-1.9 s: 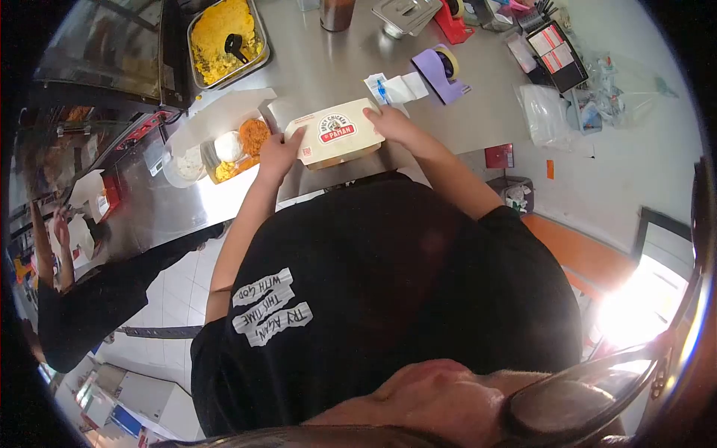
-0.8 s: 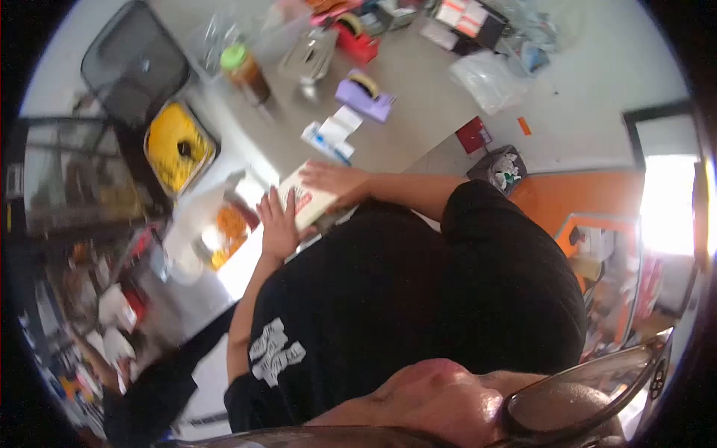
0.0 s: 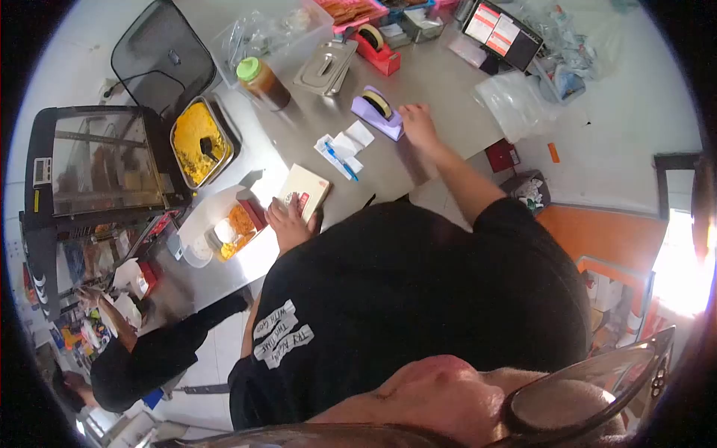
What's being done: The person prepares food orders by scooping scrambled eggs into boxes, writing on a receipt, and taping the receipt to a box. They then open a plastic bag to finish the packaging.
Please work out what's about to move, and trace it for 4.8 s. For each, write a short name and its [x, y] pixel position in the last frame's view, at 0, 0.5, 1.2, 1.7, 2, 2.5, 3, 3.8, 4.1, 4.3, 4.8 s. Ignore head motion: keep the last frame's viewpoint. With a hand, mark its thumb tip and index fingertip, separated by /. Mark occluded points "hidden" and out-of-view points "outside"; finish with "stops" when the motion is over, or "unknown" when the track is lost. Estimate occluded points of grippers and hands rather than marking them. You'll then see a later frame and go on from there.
cream and red takeout box: [232, 227] [232, 227] [232, 227] [234, 225] [237, 220] [281, 203] stops
left hand: [313, 217]/[294, 197] [314, 206]/[291, 190] [305, 219]/[288, 195] [213, 245]/[220, 248] [212, 248]/[218, 252] [243, 227]/[251, 227] [254, 215]/[250, 221] [242, 213]/[254, 227] [239, 216]/[246, 224] [244, 220]/[243, 230] [253, 223]/[250, 229]
right hand: [402, 109]/[404, 111] [417, 131]/[413, 133] [319, 203]/[327, 201] [312, 184]/[323, 187] [318, 184]/[326, 186] [304, 197]/[308, 195] [292, 197]/[303, 193] [287, 180]/[302, 185] stops

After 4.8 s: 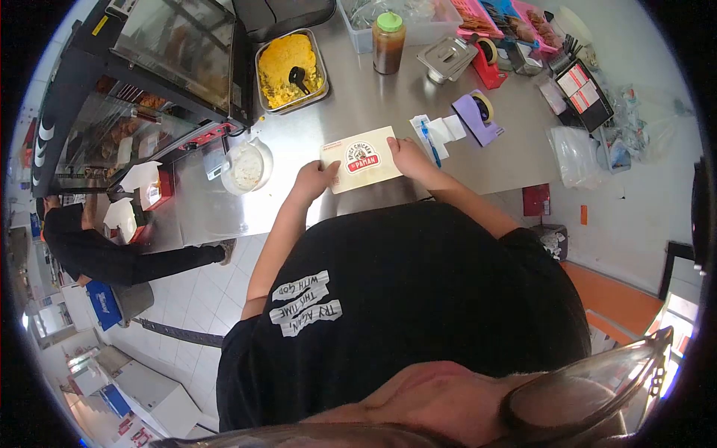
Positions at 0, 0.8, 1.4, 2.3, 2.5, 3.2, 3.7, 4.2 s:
cream and red takeout box: [362, 159] [367, 161] [383, 154] [390, 138] [386, 142] [383, 146] [422, 121] [422, 121]
white paper receipt: [428, 138] [428, 138] [428, 138] [428, 138] [428, 138] [428, 138] [432, 138] [421, 154]
left hand: [336, 164]/[324, 171] [365, 190]/[357, 146] [373, 186]/[366, 150] [385, 171]/[362, 149] [384, 170]/[361, 148] [379, 183]/[363, 151] [414, 122]/[413, 117] [411, 131]/[407, 124]
right hand: [390, 138]/[392, 146] [385, 174]/[376, 139] [401, 162]/[401, 138] [497, 148]/[493, 146] [430, 171]/[421, 174] [410, 139]/[408, 138] [494, 124]/[490, 127] [496, 146]/[492, 152]

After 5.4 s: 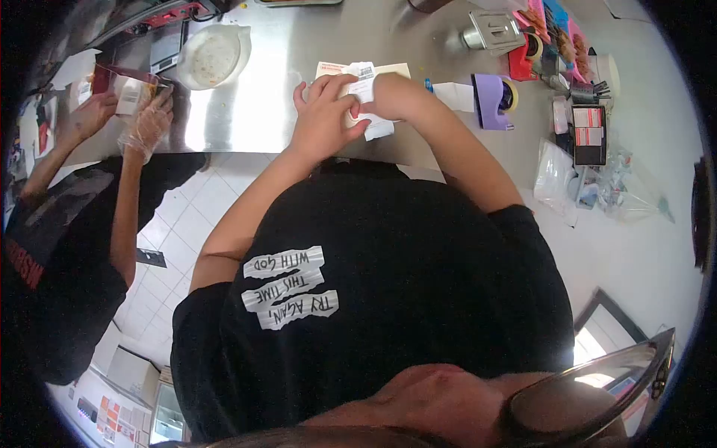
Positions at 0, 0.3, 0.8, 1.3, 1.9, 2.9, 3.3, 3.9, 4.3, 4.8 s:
cream and red takeout box: [391, 118] [391, 118] [391, 111] [392, 104] hidden [620, 210] stops
cream and red takeout box: [361, 90] [366, 93] [359, 98] [358, 84] [465, 114] stops
white paper receipt: [365, 94] [367, 98] [357, 97] [355, 92] hidden [433, 109] stops
clear plastic bag: hidden hidden hidden [567, 180] [553, 175] [596, 149] [579, 171] [567, 152] [553, 149] [561, 148]
left hand: [360, 124]/[353, 110] [360, 120]/[350, 113] [339, 99]/[327, 87] [352, 105]/[324, 102] [551, 122]/[563, 99] [613, 139]/[602, 147] [596, 147]/[584, 161] [573, 138]/[566, 135] [559, 126]/[555, 128] [567, 134]/[558, 140]
right hand: [365, 103]/[385, 102] [395, 93]/[409, 77] [396, 117]/[390, 114] [554, 187]/[551, 184] [552, 196]/[551, 193] [591, 169]/[589, 163] [583, 173]/[576, 174] [580, 165]/[581, 168] [582, 164]/[583, 168] [588, 160]/[588, 164]

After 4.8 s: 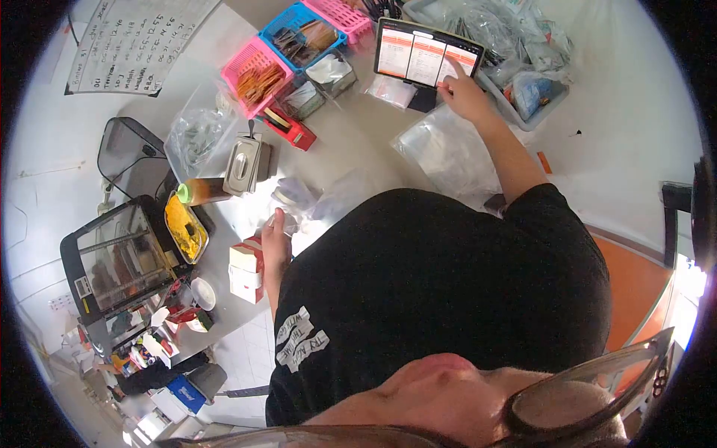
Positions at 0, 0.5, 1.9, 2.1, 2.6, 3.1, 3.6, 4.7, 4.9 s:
clear plastic bag: [316, 202] [314, 202] [336, 190] [327, 201] [325, 204] [327, 165] [344, 162] [323, 163] [323, 159]
left hand: [280, 210]/[291, 216] [282, 211]/[290, 214] [311, 213]/[300, 202] [303, 184]/[290, 180] [306, 190]/[302, 181] [282, 209]/[274, 189] [300, 194]/[304, 198] [277, 189]/[276, 181] [271, 184]/[266, 173]
right hand: [442, 91]/[451, 92] [426, 105]/[431, 104] [347, 171]/[346, 165] [342, 184]/[339, 181] [334, 200]/[343, 197] [372, 127]/[380, 126] [386, 126]/[386, 123] [393, 109]/[392, 105] [386, 115]/[383, 106]

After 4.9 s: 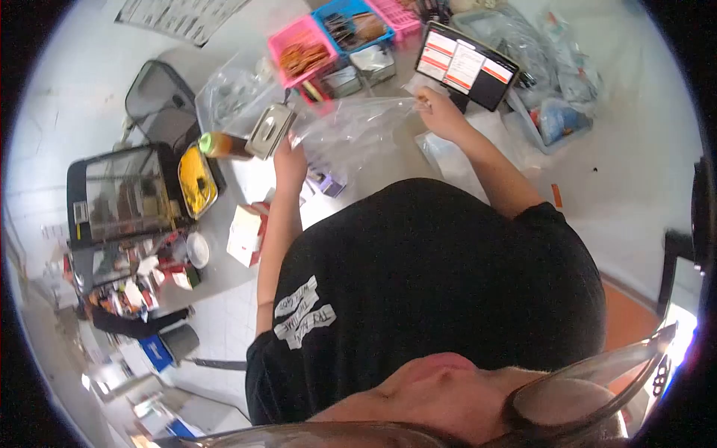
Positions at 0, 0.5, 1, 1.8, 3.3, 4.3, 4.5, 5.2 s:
clear plastic bag: [353, 132] [359, 144] [355, 125] [372, 147] hidden hidden hidden hidden
clear plastic bag: hidden hidden hidden hidden hidden [469, 155] [479, 152] [431, 143]
left hand: [298, 144]/[295, 135] [319, 122]/[318, 112] [288, 122]/[285, 127] [370, 142]/[378, 138] [362, 140]/[370, 139] [443, 183]/[451, 173] [443, 189]/[455, 179] [363, 105]/[394, 98]
right hand: [420, 105]/[419, 98] [375, 123]/[381, 109] [418, 74]/[419, 87] [379, 160]/[374, 134] [578, 230]/[585, 241] [485, 160]/[485, 159] [495, 131]/[492, 132] [466, 136]/[455, 123]

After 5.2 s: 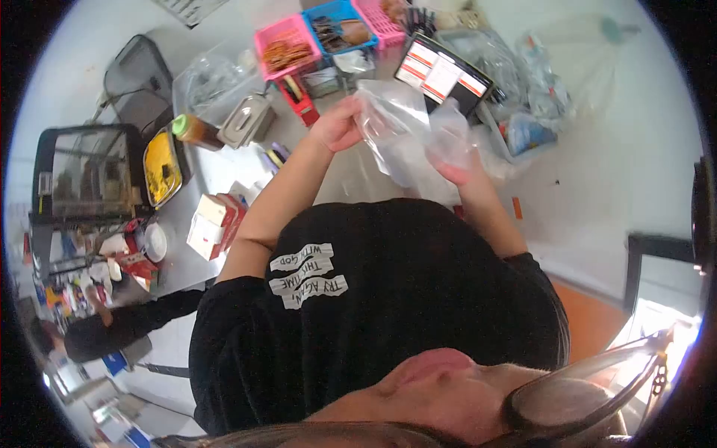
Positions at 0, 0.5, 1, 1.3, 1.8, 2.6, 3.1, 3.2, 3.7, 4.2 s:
clear plastic bag: [412, 134] [283, 206] [193, 322] [193, 338] [191, 329] [201, 286] [217, 285] [223, 283] [213, 314] [208, 323]
left hand: [352, 92]/[380, 92] [209, 231]/[215, 237] [162, 312]/[171, 312] [176, 324]/[181, 325] [183, 336]/[171, 328] [177, 306]/[168, 291] [198, 296]/[202, 296] [204, 298]/[209, 296] [190, 301]/[190, 296] [189, 313]/[183, 310]
right hand: [445, 131]/[436, 118] [343, 156]/[333, 161] [232, 259]/[231, 256] [189, 329]/[195, 324] [188, 315]/[192, 312] [232, 264]/[241, 261] [241, 266]/[244, 259] [245, 264]/[246, 256] [214, 304]/[216, 294] [206, 303]/[212, 302]

